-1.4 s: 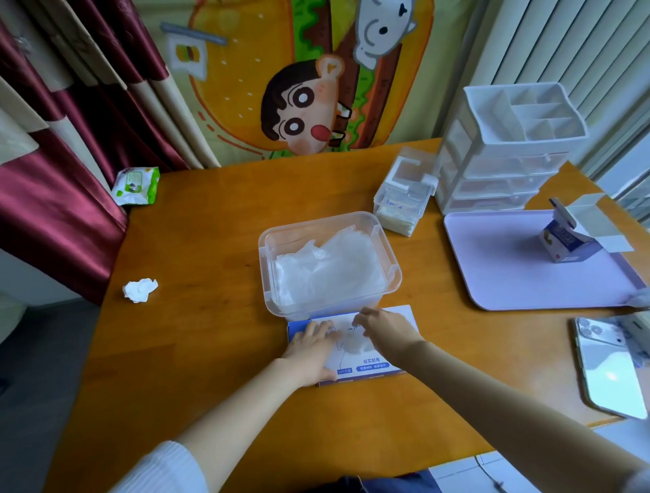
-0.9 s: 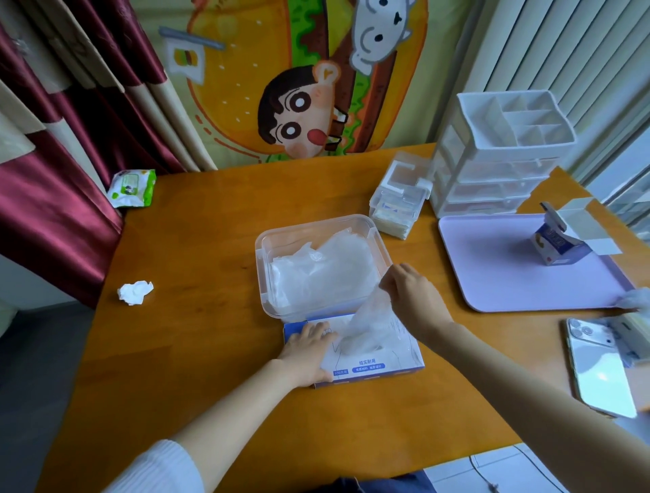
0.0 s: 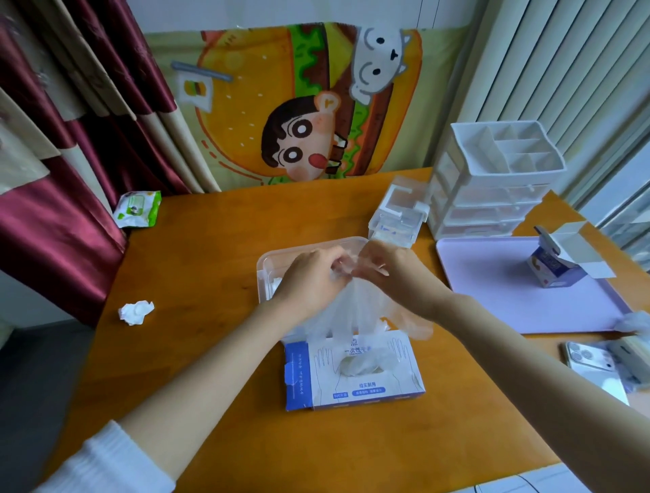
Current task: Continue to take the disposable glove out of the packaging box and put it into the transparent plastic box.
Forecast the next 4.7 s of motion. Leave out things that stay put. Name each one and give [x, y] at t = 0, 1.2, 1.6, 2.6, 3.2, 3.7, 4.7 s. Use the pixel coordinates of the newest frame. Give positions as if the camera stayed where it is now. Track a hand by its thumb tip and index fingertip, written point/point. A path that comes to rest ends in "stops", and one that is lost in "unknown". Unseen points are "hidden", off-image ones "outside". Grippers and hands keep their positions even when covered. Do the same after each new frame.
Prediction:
clear disposable glove: [353, 303] [323, 251] [325, 267] [322, 294] [329, 287] hidden hidden
clear disposable glove: hidden hidden hidden hidden hidden [357, 364] [383, 311]
left hand: [353, 272]/[353, 262] [284, 277]/[285, 282] [284, 266]/[298, 269] [289, 322]/[297, 291] [339, 335]/[350, 325] [347, 386]/[348, 345] [358, 362]/[352, 339]
right hand: [349, 271]/[359, 264] [343, 291]/[317, 281] [311, 283]/[312, 274] [341, 309]/[331, 281] [351, 352]/[350, 343] [369, 342]/[366, 340] [398, 249]/[392, 250]

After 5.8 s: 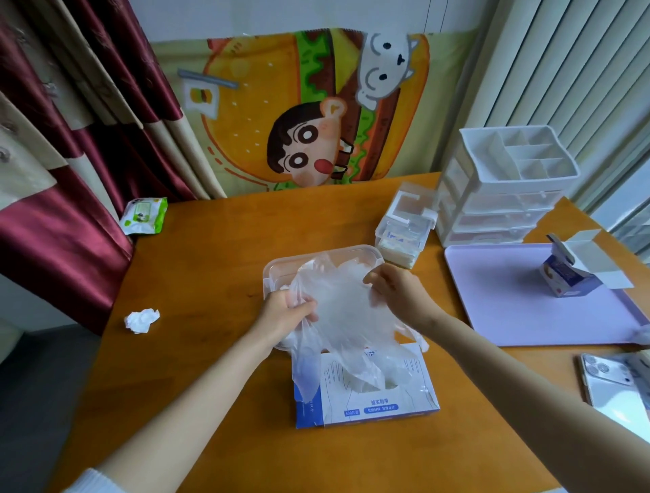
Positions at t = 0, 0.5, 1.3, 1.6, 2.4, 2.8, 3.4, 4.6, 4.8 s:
clear disposable glove: [343, 317] [329, 289] [320, 229] [323, 289] [326, 302] [328, 305] [330, 287] hidden hidden
clear disposable glove: hidden hidden hidden hidden hidden hidden hidden [383, 379] [386, 360]
left hand: [314, 299]/[316, 302] [275, 287]/[277, 281] [293, 246]/[289, 253] [297, 304]/[299, 308] [298, 328]/[310, 291] [290, 333]/[309, 297] [340, 306]/[351, 294] [352, 398]/[378, 373] [349, 398]/[378, 381]
right hand: [370, 273]/[367, 281] [348, 250]/[350, 260] [368, 241]/[350, 238] [360, 294]/[335, 294] [344, 322]/[322, 289] [347, 326]/[335, 294] [352, 321]/[348, 323] [393, 359]/[394, 362] [393, 331]/[394, 336]

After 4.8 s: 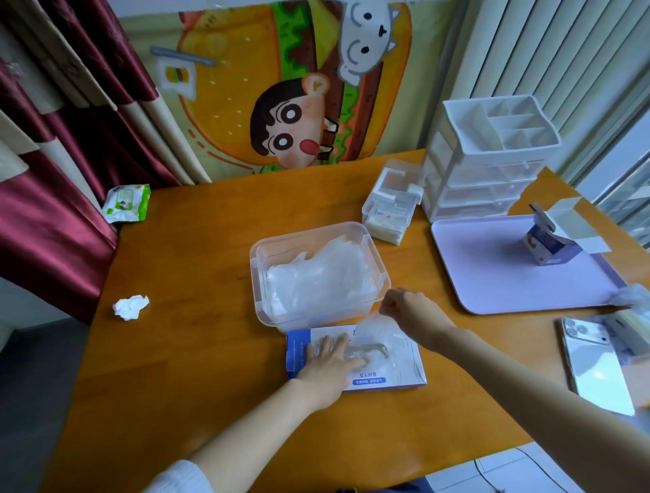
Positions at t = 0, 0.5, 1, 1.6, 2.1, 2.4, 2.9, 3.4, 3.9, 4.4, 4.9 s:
clear disposable glove: [374, 331] [374, 279] [359, 292] [335, 261] [322, 249] [309, 186] [311, 261] [315, 266] [317, 280] [317, 278] [323, 262]
left hand: [339, 370]/[367, 353] [355, 351]/[359, 344] [351, 277]/[347, 275] [310, 290]/[313, 270] [301, 224]/[303, 223] [286, 187]/[284, 184] [279, 277]/[285, 278] [291, 282]/[301, 266] [286, 304]/[299, 278] [285, 302]/[302, 280] [323, 286]/[336, 269]
right hand: [380, 303]/[382, 308] [391, 234]/[391, 239] [353, 250]/[350, 249] [350, 243]/[352, 250] [337, 236]/[339, 230] [354, 185]/[345, 186] [332, 279]/[317, 272] [315, 287]/[303, 274] [335, 294]/[331, 260] [339, 291]/[333, 264] [347, 286]/[345, 286]

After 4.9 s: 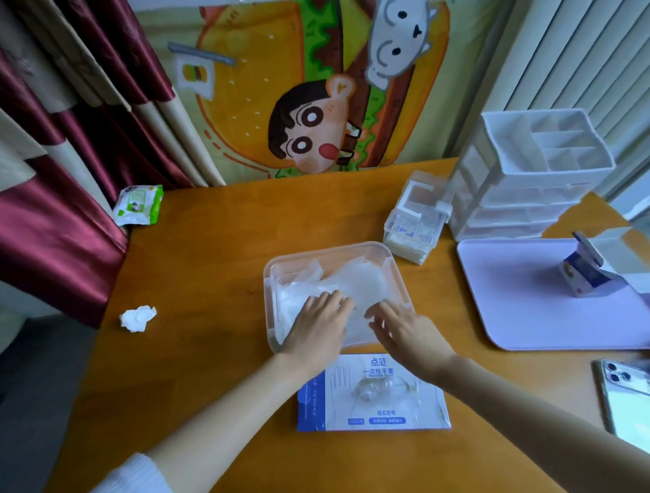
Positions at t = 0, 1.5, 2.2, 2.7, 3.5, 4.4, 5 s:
clear disposable glove: hidden hidden [383, 389] [391, 382] [395, 370] [404, 325] [383, 316]
left hand: [343, 316]/[357, 298] [368, 378]/[366, 377] [378, 404]/[366, 361] [384, 387]/[373, 355] [365, 369]/[368, 366] [367, 399]/[370, 387] [368, 291]/[370, 293]
right hand: [369, 321]/[367, 319] [380, 390]/[377, 369] [393, 359]/[386, 365] [407, 360]/[402, 360] [418, 335]/[420, 347] [457, 269]/[453, 282] [369, 309]/[386, 248]

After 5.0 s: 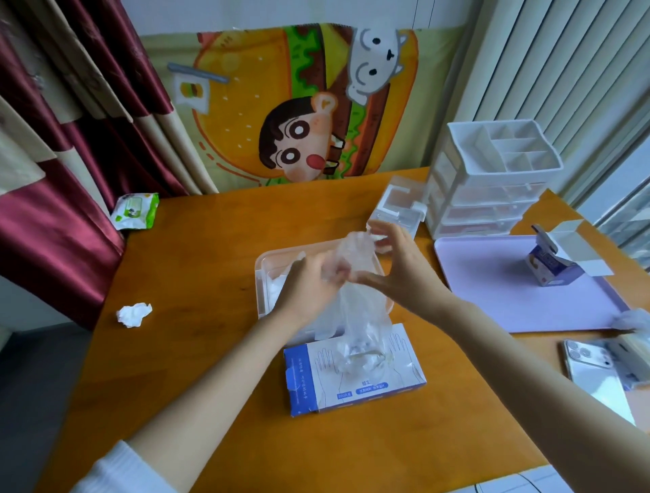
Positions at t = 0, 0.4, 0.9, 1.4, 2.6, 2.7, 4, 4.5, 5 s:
clear disposable glove: [361, 290] [341, 280] [323, 266] [313, 235] [322, 294] [322, 294] hidden hidden hidden
left hand: [348, 270]/[349, 272] [311, 261]/[314, 262] [308, 225]/[310, 227] [290, 256]/[294, 257] [291, 320]/[302, 283] [290, 319]/[303, 285] [357, 362]/[353, 363] [349, 364]/[341, 328] [368, 368]/[359, 339]
right hand: [346, 279]/[362, 231] [359, 255]/[360, 267] [352, 237]/[346, 234] [345, 256]/[339, 253] [341, 313]/[324, 279] [343, 314]/[325, 282] [364, 348]/[370, 354] [383, 329]/[384, 340] [372, 345]/[368, 344]

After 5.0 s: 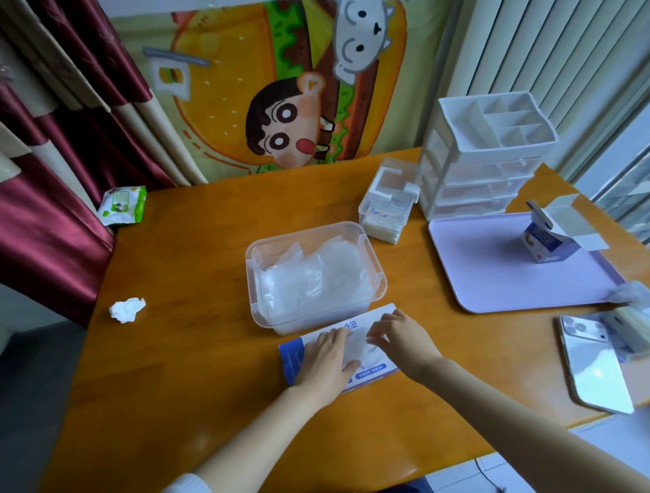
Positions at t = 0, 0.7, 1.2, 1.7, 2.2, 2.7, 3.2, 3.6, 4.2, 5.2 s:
clear disposable glove: [360, 344] [385, 297] [376, 293] [348, 266] [333, 253] [311, 188] [308, 266] [312, 268] [316, 285] [316, 277]
left hand: [363, 353]/[354, 324] [359, 363]/[354, 330] [376, 281]/[358, 240] [322, 250]/[322, 255] [319, 234]/[292, 193] [282, 180]/[280, 179] [278, 280]/[282, 280] [306, 274]/[299, 251] [281, 311]/[297, 276] [343, 336]/[350, 317]
right hand: [366, 330]/[363, 328] [409, 235]/[406, 246] [359, 255]/[354, 255] [348, 274]/[359, 250] [326, 243]/[324, 236] [334, 175]/[324, 165] [327, 286]/[313, 281] [312, 273]/[302, 256] [338, 303]/[319, 269] [352, 371]/[348, 331]

